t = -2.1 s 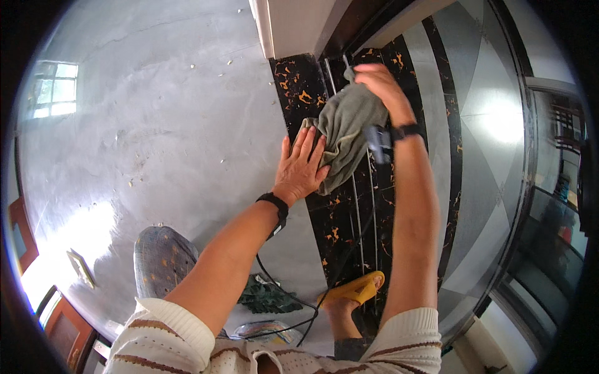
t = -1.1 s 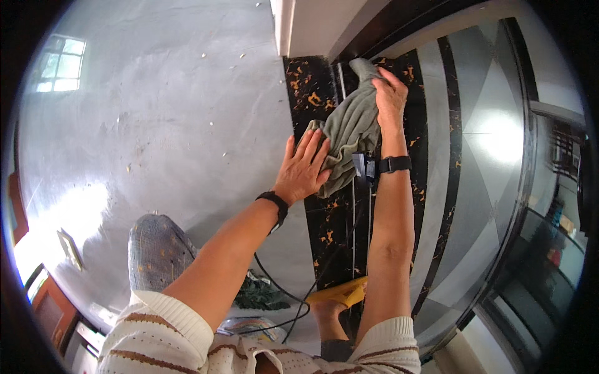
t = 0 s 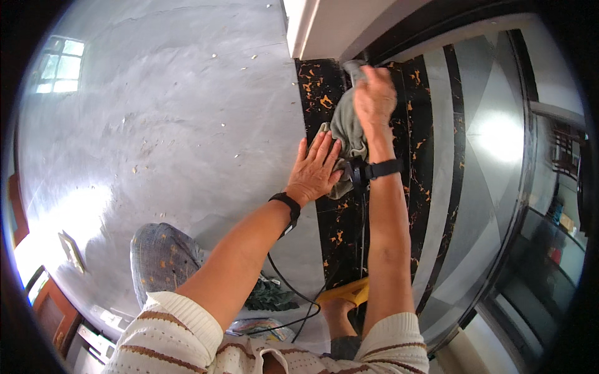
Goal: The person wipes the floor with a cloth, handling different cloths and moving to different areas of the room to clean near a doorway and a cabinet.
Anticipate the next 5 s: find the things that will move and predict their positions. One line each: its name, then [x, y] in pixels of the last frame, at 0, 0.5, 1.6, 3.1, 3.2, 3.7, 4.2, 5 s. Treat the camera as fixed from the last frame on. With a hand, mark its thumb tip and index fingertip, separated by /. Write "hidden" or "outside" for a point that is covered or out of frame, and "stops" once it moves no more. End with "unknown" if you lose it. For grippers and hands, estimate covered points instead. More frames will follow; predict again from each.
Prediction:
olive-grey towel: [347, 124] [343, 156] [348, 138] [353, 212] [360, 218] [348, 158] [315, 206] [313, 112]
left hand: [340, 173]/[339, 142] [339, 176]/[340, 145] [337, 172]/[337, 141] [295, 218]/[312, 213] [313, 228]/[331, 222] [332, 193]/[346, 180] [282, 239]/[301, 227] [307, 165]/[309, 141]
right hand: [366, 81]/[368, 70] [338, 103]/[342, 97] [360, 99]/[360, 87] [388, 195]/[404, 188] [392, 189]/[409, 190] [362, 121]/[351, 105] [336, 178]/[357, 172] [326, 66]/[341, 60]

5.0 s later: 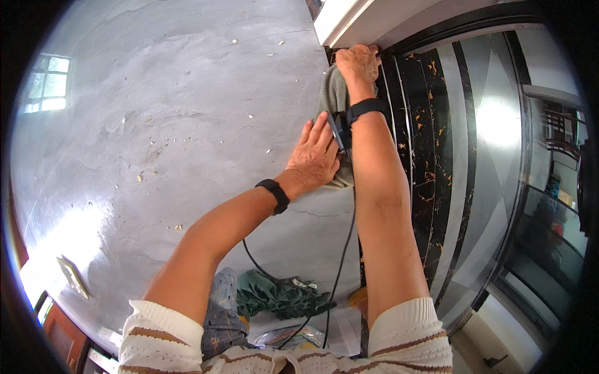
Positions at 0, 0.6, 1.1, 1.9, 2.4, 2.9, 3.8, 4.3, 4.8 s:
olive-grey towel: [336, 103] [340, 106] [340, 110] [348, 112] [344, 113] [343, 112] [345, 111] [355, 128] [330, 177]
left hand: [335, 158]/[334, 132] [336, 159]/[336, 135] [341, 162]/[342, 135] [338, 160]/[342, 135] [340, 161]/[344, 134] [339, 161]/[343, 134] [339, 161]/[344, 133] [338, 160]/[346, 139] [306, 229]/[323, 219]
right hand: [345, 56]/[357, 51] [354, 58]/[363, 52] [345, 66]/[355, 59] [360, 61]/[367, 50] [360, 75]/[363, 62] [358, 67]/[368, 53] [364, 69]/[366, 58] [364, 78]/[367, 65] [356, 151]/[363, 132]

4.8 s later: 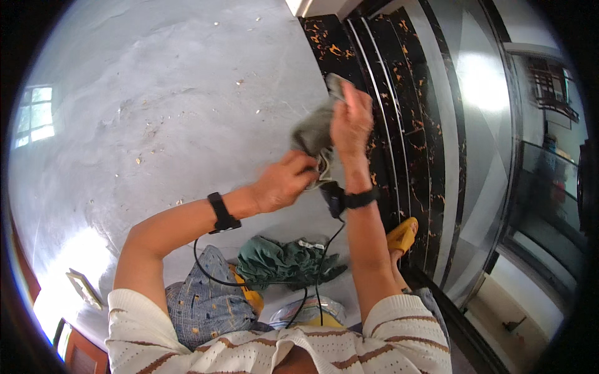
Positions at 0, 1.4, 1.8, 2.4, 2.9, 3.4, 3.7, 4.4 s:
olive-grey towel: [318, 129] [305, 195] [313, 159] [247, 26] [210, 41] [215, 179] [254, 205] [64, 107]
left hand: [302, 185]/[317, 172] [270, 231]/[279, 224] [295, 187]/[303, 170] [248, 49]/[241, 29] [228, 86]/[222, 65] [213, 223]/[214, 210] [238, 239]/[242, 226] unknown
right hand: [339, 102]/[342, 82] [324, 178]/[339, 153] [327, 136]/[356, 125] [248, 0]/outside [195, 43]/[182, 35] [223, 152]/[209, 119] [265, 192]/[276, 166] [64, 50]/[69, 42]

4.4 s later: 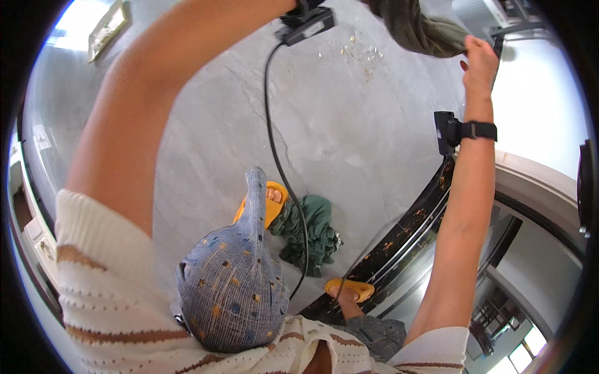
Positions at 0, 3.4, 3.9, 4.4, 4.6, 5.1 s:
olive-grey towel: [412, 26] hidden hidden [397, 192] [392, 204] [363, 187]

